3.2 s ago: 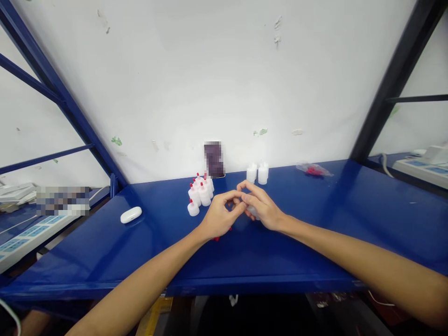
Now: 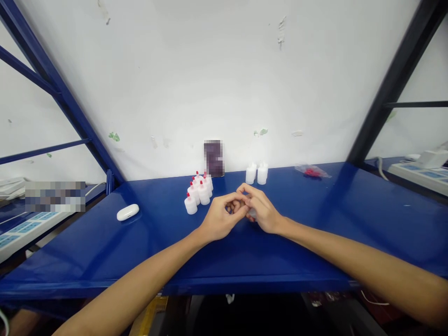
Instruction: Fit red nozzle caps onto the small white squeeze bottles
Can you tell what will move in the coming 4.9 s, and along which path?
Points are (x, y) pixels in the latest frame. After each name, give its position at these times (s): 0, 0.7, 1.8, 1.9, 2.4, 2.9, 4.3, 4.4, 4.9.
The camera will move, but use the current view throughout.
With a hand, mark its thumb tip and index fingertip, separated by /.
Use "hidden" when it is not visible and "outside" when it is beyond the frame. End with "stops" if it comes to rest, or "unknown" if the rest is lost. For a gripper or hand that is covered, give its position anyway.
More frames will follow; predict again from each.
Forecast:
white squeeze bottle top: (251, 211) (183, 189) (193, 192) stops
stack of white squeeze bottle pieces: (262, 175) (262, 175) (262, 175) (264, 176) (261, 189) (257, 203) (253, 205) (252, 206) (251, 200)
white squeeze bottle top: hidden hidden hidden hidden hidden hidden (249, 200) (248, 200) (220, 195)
left hand: (250, 206)/(250, 206) (178, 184)/(179, 184) (177, 182)/(180, 189) (176, 183)/(179, 191) (223, 204)/(221, 210) (225, 208)/(221, 207) (246, 202)/(250, 207) (248, 204)/(252, 206) (223, 194)/(222, 196)
right hand: (243, 201)/(241, 202) (235, 200)/(240, 206) (264, 164)/(262, 160) (266, 165)/(264, 162) (263, 188)/(255, 180) (249, 191)/(241, 189) (240, 196)/(253, 212) (239, 198)/(254, 212) (242, 188)/(247, 204)

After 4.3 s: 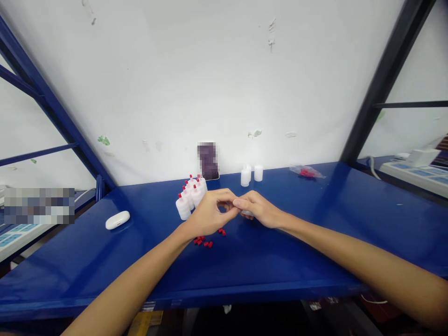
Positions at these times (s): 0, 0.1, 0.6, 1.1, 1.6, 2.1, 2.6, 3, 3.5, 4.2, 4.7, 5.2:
stack of white squeeze bottle pieces: (247, 210) (246, 210) (246, 205) (254, 203) (254, 203) (250, 205) (245, 205) (246, 208) (244, 211) hidden hidden hidden
white squeeze bottle top: (242, 205) (241, 206) (211, 202) (198, 214) hidden hidden hidden hidden hidden (197, 214) stops
white squeeze bottle top: hidden hidden hidden hidden hidden hidden hidden hidden (241, 210) (220, 199) (206, 191) (195, 207)
left hand: (239, 208)/(244, 212) (241, 209)/(246, 211) (216, 200)/(215, 201) (195, 208)/(200, 207) (201, 212)/(203, 212) (214, 211)/(211, 214) (216, 212)/(217, 217) (233, 207)/(238, 206) (234, 210)/(241, 210) (233, 217)/(248, 208) (200, 193)/(203, 192) (195, 204)/(197, 205)
right hand: (233, 201)/(247, 217) (232, 203)/(248, 217) (236, 193)/(241, 209) (241, 182)/(246, 199) (244, 188)/(247, 200) (243, 191)/(241, 204) (238, 195)/(240, 207) (238, 197)/(243, 211) (238, 208)/(239, 217) (230, 213)/(232, 222) (234, 202)/(236, 212) (238, 197)/(241, 207)

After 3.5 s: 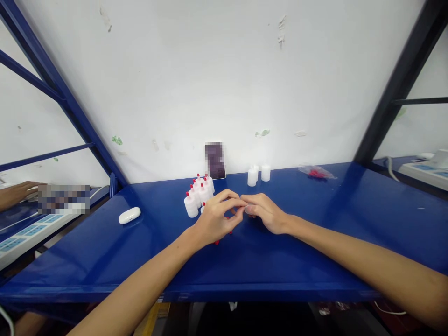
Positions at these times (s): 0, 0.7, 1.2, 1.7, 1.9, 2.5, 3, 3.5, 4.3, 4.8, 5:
white squeeze bottle top: (249, 208) (228, 196) (214, 188) (203, 204) (205, 205) hidden hidden hidden (204, 205) stops
white squeeze bottle top: hidden hidden hidden hidden hidden hidden hidden (248, 208) (223, 198) (208, 193) (205, 200)
small red nozzle cap: hidden hidden hidden hidden hidden hidden hidden (239, 209) (240, 215) (204, 186) (203, 193)
left hand: (242, 208)/(249, 208) (241, 215)/(256, 206) (208, 190)/(212, 190) (203, 201)/(205, 202) (206, 201)/(207, 201) (223, 209)/(226, 211) (221, 213)/(216, 212) (239, 211)/(238, 209) (247, 215)/(247, 218) (209, 188)/(211, 186) (206, 193)/(205, 193)
right hand: (246, 206)/(246, 215) (238, 210)/(239, 220) (242, 200)/(243, 210) (246, 195)/(249, 205) (245, 196)/(248, 206) (247, 202)/(246, 214) (242, 201)/(245, 212) (242, 199)/(244, 212) (239, 213)/(253, 224) (243, 200)/(243, 207) (243, 199)/(243, 208)

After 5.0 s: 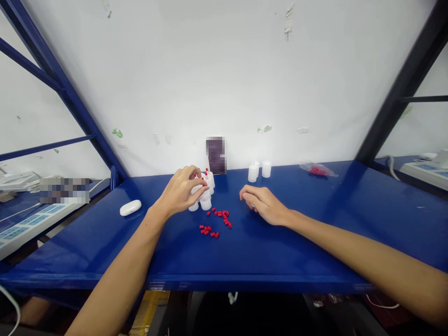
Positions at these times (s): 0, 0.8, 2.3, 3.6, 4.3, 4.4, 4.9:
stack of white squeeze bottle pieces: hidden (251, 202) (255, 212) (278, 167) hidden hidden hidden
white squeeze bottle top: hidden hidden (252, 209) (203, 189) (202, 188) hidden hidden
left hand: (206, 188)/(206, 187) (209, 212)/(206, 218) (253, 209)/(254, 206) (200, 184)/(200, 184) (198, 181)/(199, 185) (202, 184)/(203, 188) (223, 206)/(226, 205)
right hand: (244, 194)/(243, 203) (243, 193)/(241, 203) (245, 201)/(248, 218) (280, 159)/(274, 158) (266, 151)/(263, 150) (264, 152)/(262, 151) (274, 158)/(272, 157)

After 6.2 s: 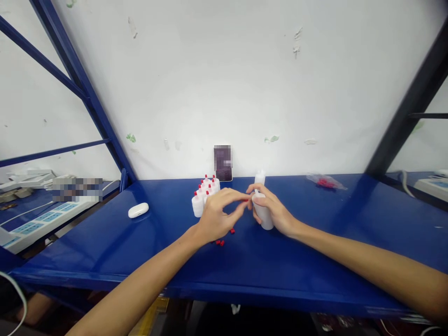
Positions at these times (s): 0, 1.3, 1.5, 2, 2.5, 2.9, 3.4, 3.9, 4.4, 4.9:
stack of white squeeze bottle pieces: (263, 211) (255, 217) (256, 217) (255, 214) (259, 211) (258, 211) (258, 211) (262, 212) (260, 214) (260, 216)
white squeeze bottle top: (258, 198) (249, 211) (250, 212) (249, 209) (198, 223) hidden hidden hidden hidden hidden
white squeeze bottle top: hidden hidden hidden hidden hidden hidden hidden (258, 206) (256, 209) (249, 210)
small red nozzle cap: hidden hidden (242, 205) (242, 201) (196, 216) hidden hidden hidden hidden hidden
small red nozzle cap: hidden hidden hidden hidden hidden hidden (226, 207) (252, 198) (248, 200) (243, 203)
left hand: (246, 204)/(253, 201) (244, 203)/(248, 200) (247, 205)/(246, 206) (248, 204)/(244, 204) (196, 220)/(197, 214) (211, 220)/(212, 219) (224, 210)/(223, 211) (249, 202)/(250, 199) (253, 209)/(255, 208) (242, 207)/(239, 205)
right hand: (253, 198)/(249, 193) (240, 197)/(243, 219) (240, 199)/(252, 222) (244, 200)/(254, 221) (249, 195)/(255, 212) (248, 197)/(254, 214) (247, 198)/(248, 213) (253, 192)/(254, 218) (248, 202)/(254, 219) (248, 203)/(250, 214)

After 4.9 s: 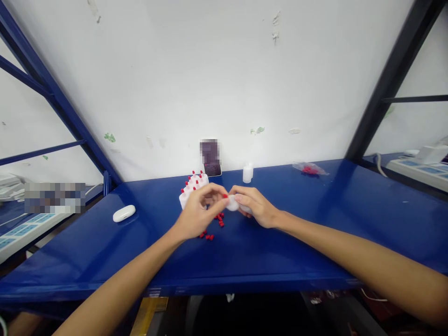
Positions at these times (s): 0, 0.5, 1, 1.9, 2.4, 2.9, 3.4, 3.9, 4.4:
stack of white squeeze bottle pieces: (245, 207) (247, 204) (255, 206) (249, 209) (244, 212) (246, 212) hidden hidden hidden
white squeeze bottle top: (232, 203) (188, 213) (188, 213) hidden hidden (183, 214) stops
white squeeze bottle top: hidden hidden hidden hidden (239, 207) (241, 209) (178, 201) (181, 209) (181, 210)
small red nozzle cap: (225, 197) (185, 208) (185, 207) (182, 207) (181, 206) (181, 206) hidden hidden hidden
small red nozzle cap: hidden hidden hidden hidden (228, 203) (198, 199) (170, 196) (173, 203) (174, 204)
left hand: (227, 200)/(225, 198) (187, 211)/(187, 211) (189, 209)/(190, 209) (212, 217)/(211, 212) (227, 206)/(228, 202) (241, 207)/(241, 205) (180, 197)/(176, 198) (182, 205)/(180, 206) (183, 206)/(182, 207)
right hand: (233, 196)/(237, 207) (235, 192)/(245, 209) (239, 194)/(249, 204) (239, 194)/(240, 209) (233, 194)/(234, 208) (232, 201)/(243, 217) (231, 201)/(233, 211) (230, 203)/(235, 215) (230, 204)/(235, 216)

